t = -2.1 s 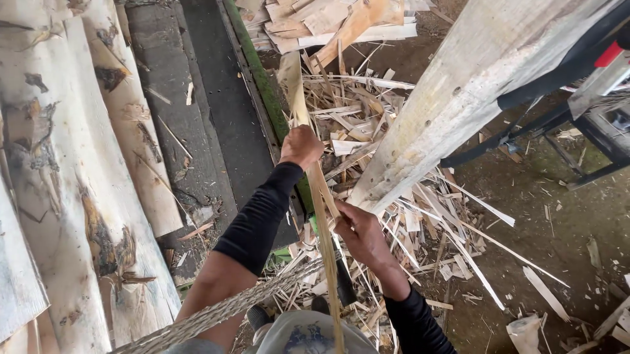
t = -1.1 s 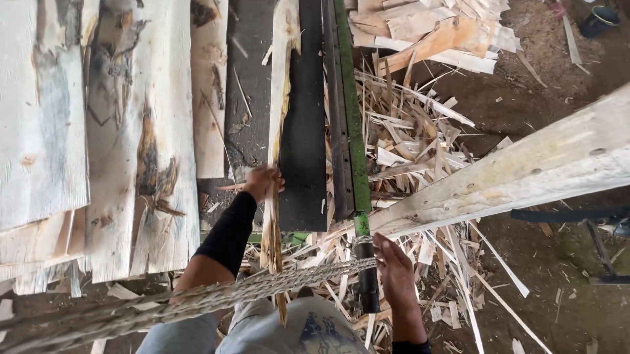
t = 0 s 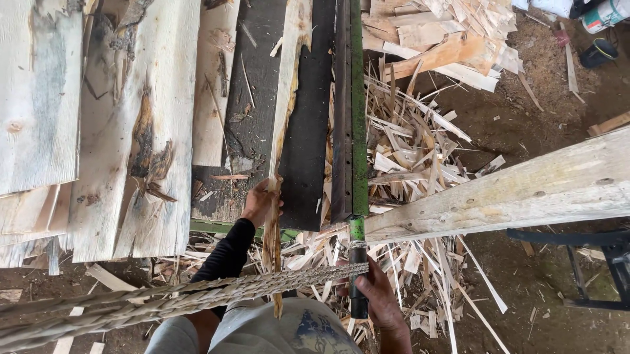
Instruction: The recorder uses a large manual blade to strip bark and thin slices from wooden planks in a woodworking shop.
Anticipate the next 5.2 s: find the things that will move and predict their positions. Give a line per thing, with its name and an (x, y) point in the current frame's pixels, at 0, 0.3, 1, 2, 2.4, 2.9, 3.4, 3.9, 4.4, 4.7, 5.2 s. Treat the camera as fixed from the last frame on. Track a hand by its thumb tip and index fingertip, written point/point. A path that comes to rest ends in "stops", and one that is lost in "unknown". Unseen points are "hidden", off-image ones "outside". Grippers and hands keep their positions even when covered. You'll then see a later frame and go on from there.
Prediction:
narrow veneer strip with ragged brown edge: (285, 108) (284, 109) (317, 93) hidden hidden hidden hidden hidden hidden hidden hidden
long green cutting blade with black handle: (351, 123) (349, 122) (357, 122) (342, 97) (335, 64) stops
long pale veneer strip with one wide end: hidden hidden hidden outside outside outside outside outside outside outside (68, 141)
left hand: (275, 192)/(270, 178) (275, 194)/(273, 178) (313, 120)/(318, 96) (220, 202)/(215, 196) (114, 224)/(110, 218) (16, 221)/(25, 218) outside (54, 238)/(41, 212) (40, 214)/(63, 202) (32, 167)/(73, 158) (115, 151)/(112, 141)
right hand: (364, 271)/(356, 250) (352, 274)/(352, 255) (351, 273)/(350, 253) (361, 264)/(343, 254) (303, 260)/(298, 256) outside outside (106, 189)/(108, 191) (116, 227)/(119, 219) (167, 246)/(167, 235) (234, 253)/(240, 236)

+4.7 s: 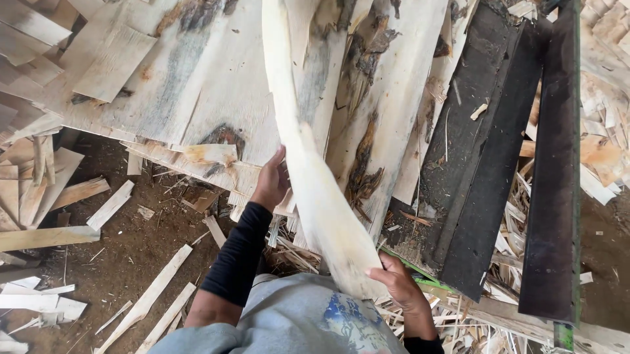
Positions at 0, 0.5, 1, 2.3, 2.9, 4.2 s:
long green cutting blade with black handle: (556, 167) (556, 167) (556, 167) (556, 167) (547, 208) (539, 227)
long pale veneer strip with one wide end: (300, 148) (330, 146) (398, 120) (489, 213) (537, 247) (527, 262)
left hand: (280, 150)/(294, 150) (329, 159)/(320, 145) (387, 146)/(388, 117) (397, 292)/(400, 279) (415, 326)/(417, 310) (426, 334)/(430, 322)
right hand: (368, 271)/(359, 257) (386, 291)/(385, 274) (345, 285)/(365, 253) (434, 303)/(424, 294) outside/(520, 338) outside

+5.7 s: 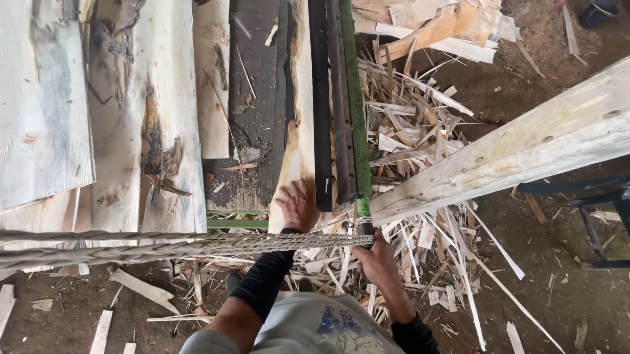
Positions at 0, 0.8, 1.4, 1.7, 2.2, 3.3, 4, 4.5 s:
long green cutting blade with black handle: (349, 103) (357, 109) (351, 107) (358, 100) (352, 110) (357, 104) (360, 121) (348, 137)
long pale veneer strip with one wide end: (301, 113) (325, 118) (297, 147) (302, 154) (307, 158) (307, 115) (311, 129) (313, 138)
left hand: (320, 201)/(300, 178) (298, 201)/(298, 176) (308, 254)/(297, 241) (313, 266)/(300, 229) (320, 262)/(316, 254) (312, 191)/(299, 161) (310, 168)/(297, 141) (307, 166)/(297, 141)
right hand: (354, 247)/(365, 236) (355, 247)/(367, 235) (358, 245)/(367, 230) (373, 236)/(377, 221) (364, 246)/(372, 233) (367, 239)/(377, 220) (371, 239)/(382, 226) (349, 252)/(363, 238)

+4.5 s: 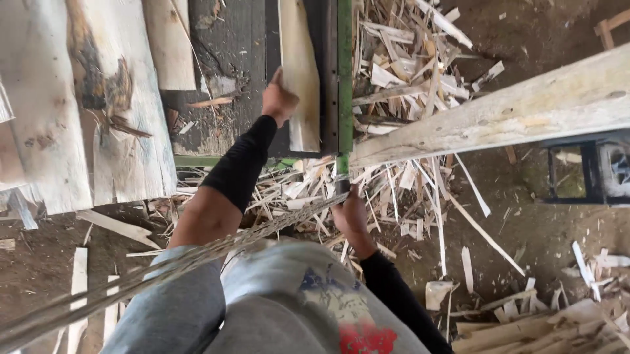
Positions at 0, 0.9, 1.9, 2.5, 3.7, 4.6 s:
long green cutting blade with black handle: (342, 64) (359, 23) stops
long pale veneer strip with one wide end: (298, 64) (275, 57) (204, 79) (43, 309) outside outside
left hand: (291, 100)/(279, 66) (261, 157)/(268, 155) (243, 180)/(245, 167) outside outside outside
right hand: (336, 199)/(352, 184) (371, 200)/(358, 190) (326, 228)/(325, 218) (278, 250)/(273, 240) (62, 352)/(52, 344) (54, 348)/(62, 333)

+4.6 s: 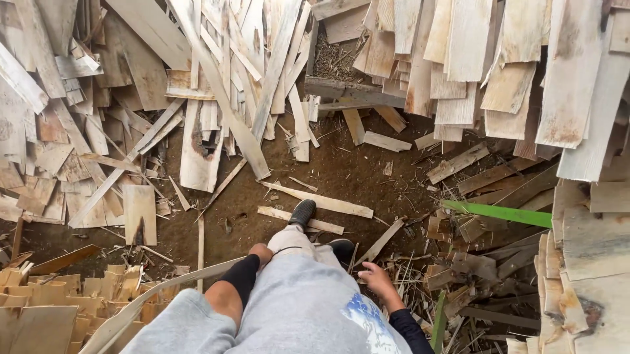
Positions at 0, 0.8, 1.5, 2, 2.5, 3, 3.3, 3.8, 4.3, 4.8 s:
left hand: (272, 249)/(268, 250) (427, 222)/(433, 213) (599, 170)/(563, 138) outside outside outside outside outside/(626, 114) outside (583, 173)/(587, 143)
right hand: (358, 272)/(362, 262) (451, 286)/(460, 281) outside outside outside outside outside outside outside outside

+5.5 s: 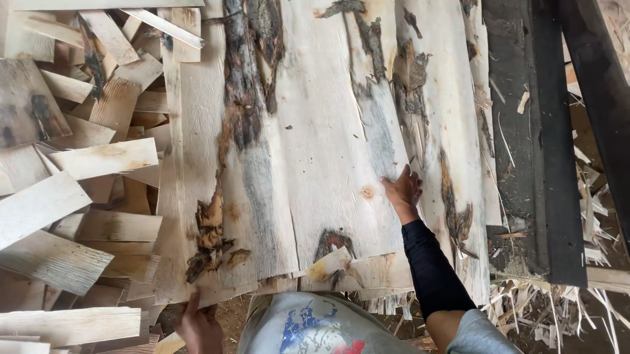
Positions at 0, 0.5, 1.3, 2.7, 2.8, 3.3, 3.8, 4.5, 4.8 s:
wide veneer sheet with bark streaks and knot: (310, 123) (306, 120) (324, 129) (294, 208) stops
yellowish veneer strip with jagged edge: (172, 167) (172, 167) (172, 167) (157, 184) (154, 190) (209, 195) (302, 187) (354, 156) (364, 147)
tan veneer strip with dark bark edge: hidden hidden hidden hidden hidden (141, 242) (141, 242) (196, 198) (197, 189)
left hand: (193, 293)/(194, 294) (201, 270)/(208, 265) (226, 261)/(225, 263) (189, 245)/(182, 247) (193, 247)/(183, 251) (259, 290)/(246, 279) (286, 276)/(272, 242) (187, 306)/(195, 294) (207, 296)/(211, 294)
right hand: (382, 178)/(411, 166) (377, 174)/(388, 164) (440, 199)/(447, 193) (275, 264)/(274, 247) (262, 256)/(265, 235) (265, 225)/(277, 222) (362, 243)/(354, 219) (308, 231)/(314, 212) (237, 252)/(240, 233)

